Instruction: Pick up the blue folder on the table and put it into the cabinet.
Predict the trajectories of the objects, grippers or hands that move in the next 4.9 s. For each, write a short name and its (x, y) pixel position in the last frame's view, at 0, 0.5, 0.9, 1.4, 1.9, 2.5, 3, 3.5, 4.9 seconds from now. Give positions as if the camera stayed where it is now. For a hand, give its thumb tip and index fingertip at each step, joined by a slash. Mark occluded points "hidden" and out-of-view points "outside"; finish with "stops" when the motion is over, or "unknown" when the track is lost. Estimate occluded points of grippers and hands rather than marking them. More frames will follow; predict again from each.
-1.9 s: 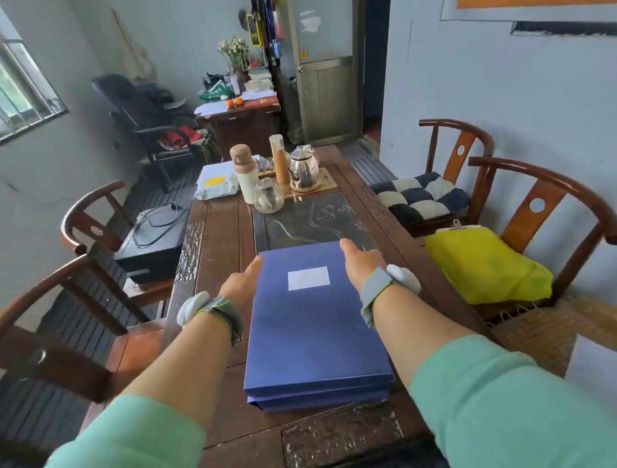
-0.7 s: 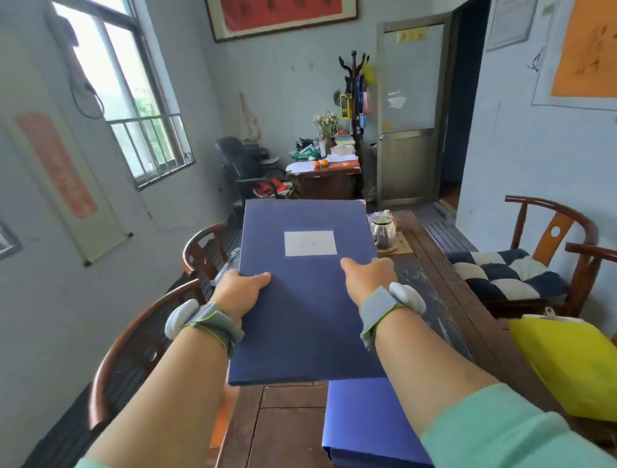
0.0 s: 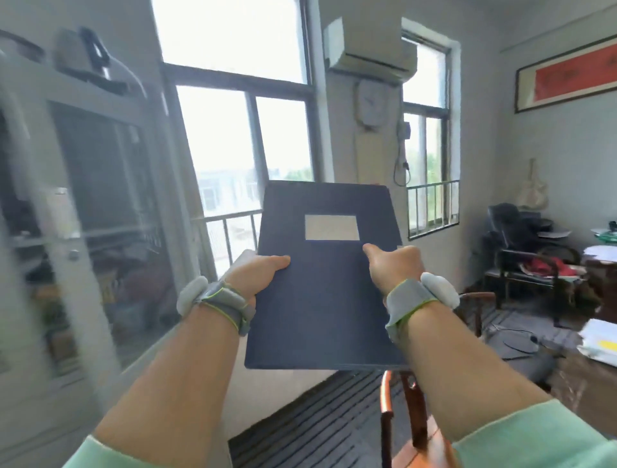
dark blue box folder with white label: (328, 270) (136, 226) outside outside outside outside (30, 221) (71, 188) (97, 179)
gray cabinet door with glass pane: (111, 241) (111, 241) (111, 241) (111, 241) (111, 241) (97, 224) (147, 219) (155, 189) (155, 189)
left hand: (290, 262)/(290, 266) (67, 213)/(75, 218) outside outside outside outside outside (39, 186)/(31, 182) (86, 186)/(72, 168)
right hand: (367, 244)/(390, 253) (185, 191)/(218, 205) (35, 185)/(88, 202) outside outside/(21, 206) (21, 217)/(61, 227) (80, 225)/(115, 225) (90, 184)/(125, 184) (91, 179)/(108, 181)

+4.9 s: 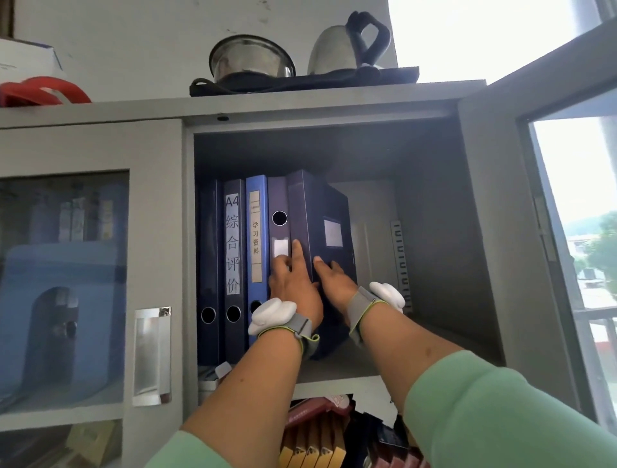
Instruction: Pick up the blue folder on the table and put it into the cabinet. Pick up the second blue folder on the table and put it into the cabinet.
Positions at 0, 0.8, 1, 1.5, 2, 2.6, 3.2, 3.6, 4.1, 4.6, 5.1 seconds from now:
dark blue box folder with white label: (323, 256) (328, 262) (332, 259) (340, 258) (333, 262) (338, 260) (339, 269) (339, 269) hidden hidden hidden
left hand: (308, 270)/(290, 237) (310, 276)/(297, 250) (314, 274)/(299, 250) (321, 277)/(307, 253) (323, 287)/(315, 262) (324, 260)/(323, 277) (330, 262)/(346, 297) (594, 463)/outside unknown
right hand: (314, 256)/(332, 259) (312, 252)/(334, 241) (317, 253)/(338, 242) (320, 288)/(349, 242) (323, 287)/(336, 237) (334, 258)/(349, 255) (349, 261)/(353, 313) (616, 451)/outside unknown

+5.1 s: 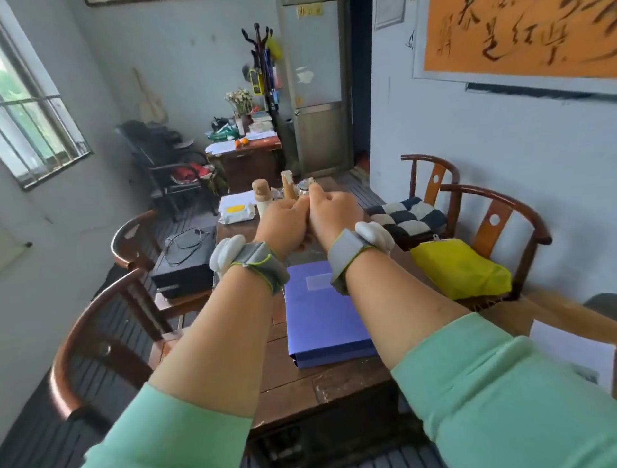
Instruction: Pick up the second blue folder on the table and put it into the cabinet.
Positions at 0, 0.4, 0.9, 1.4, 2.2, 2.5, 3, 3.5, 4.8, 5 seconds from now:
blue box folder with clear label pocket: (326, 309) (326, 309) (326, 307) (309, 269) outside hidden hidden hidden hidden hidden
left hand: (304, 193)/(313, 216) (302, 247)/(301, 271) (304, 281)/(285, 295) (282, 252)/(261, 257) outside unknown
right hand: (316, 181)/(313, 204) (341, 228)/(351, 237) (338, 271)/(361, 273) (322, 232)/(343, 236) (25, 69)/(93, 98) unknown

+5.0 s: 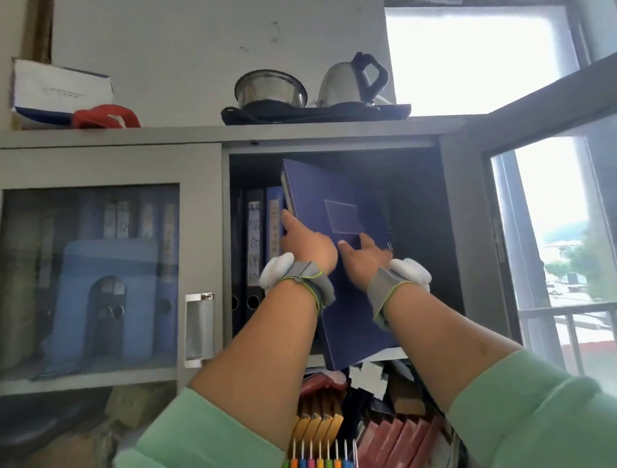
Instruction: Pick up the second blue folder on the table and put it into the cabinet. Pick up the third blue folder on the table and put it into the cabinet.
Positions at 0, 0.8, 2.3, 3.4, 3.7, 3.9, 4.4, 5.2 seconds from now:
blue box folder with clear label pocket: (339, 265) (365, 260) (374, 259) stops
left hand: (315, 232)/(283, 208) (360, 279)/(338, 232) outside unknown
right hand: (341, 240)/(364, 234) (365, 249)/(373, 242) outside unknown

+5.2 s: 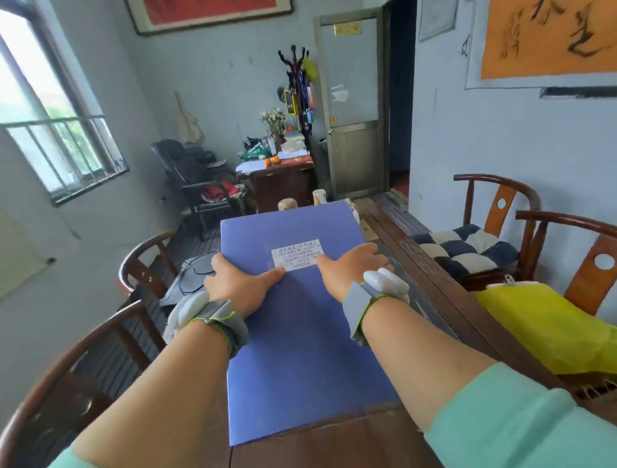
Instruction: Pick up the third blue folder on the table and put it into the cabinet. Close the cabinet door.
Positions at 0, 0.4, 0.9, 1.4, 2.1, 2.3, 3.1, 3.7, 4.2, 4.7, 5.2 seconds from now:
lighter blue box folder with printed label: (307, 318) (62, 246) hidden hidden hidden hidden hidden hidden hidden hidden hidden
left hand: (283, 263)/(228, 257) outside unknown
right hand: (319, 250)/(363, 254) (92, 113)/(202, 117) unknown

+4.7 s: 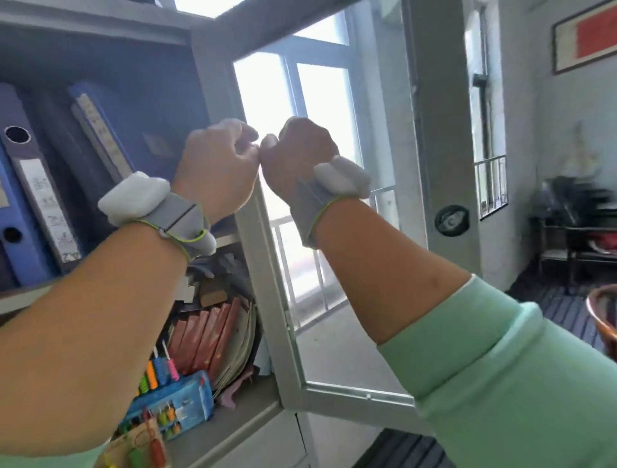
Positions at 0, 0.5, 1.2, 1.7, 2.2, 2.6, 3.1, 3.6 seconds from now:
gray cabinet door with glass pane: (342, 222) (338, 217) (334, 230) (247, 258) (138, 274) (137, 282) (144, 273) (146, 269)
left hand: (254, 138)/(258, 135) (391, 88)/(392, 69) (376, 66)/(351, 23) outside outside outside outside outside
right hand: (271, 150)/(281, 155) (405, 91)/(425, 82) (378, 81)/(436, 45) outside outside outside outside outside

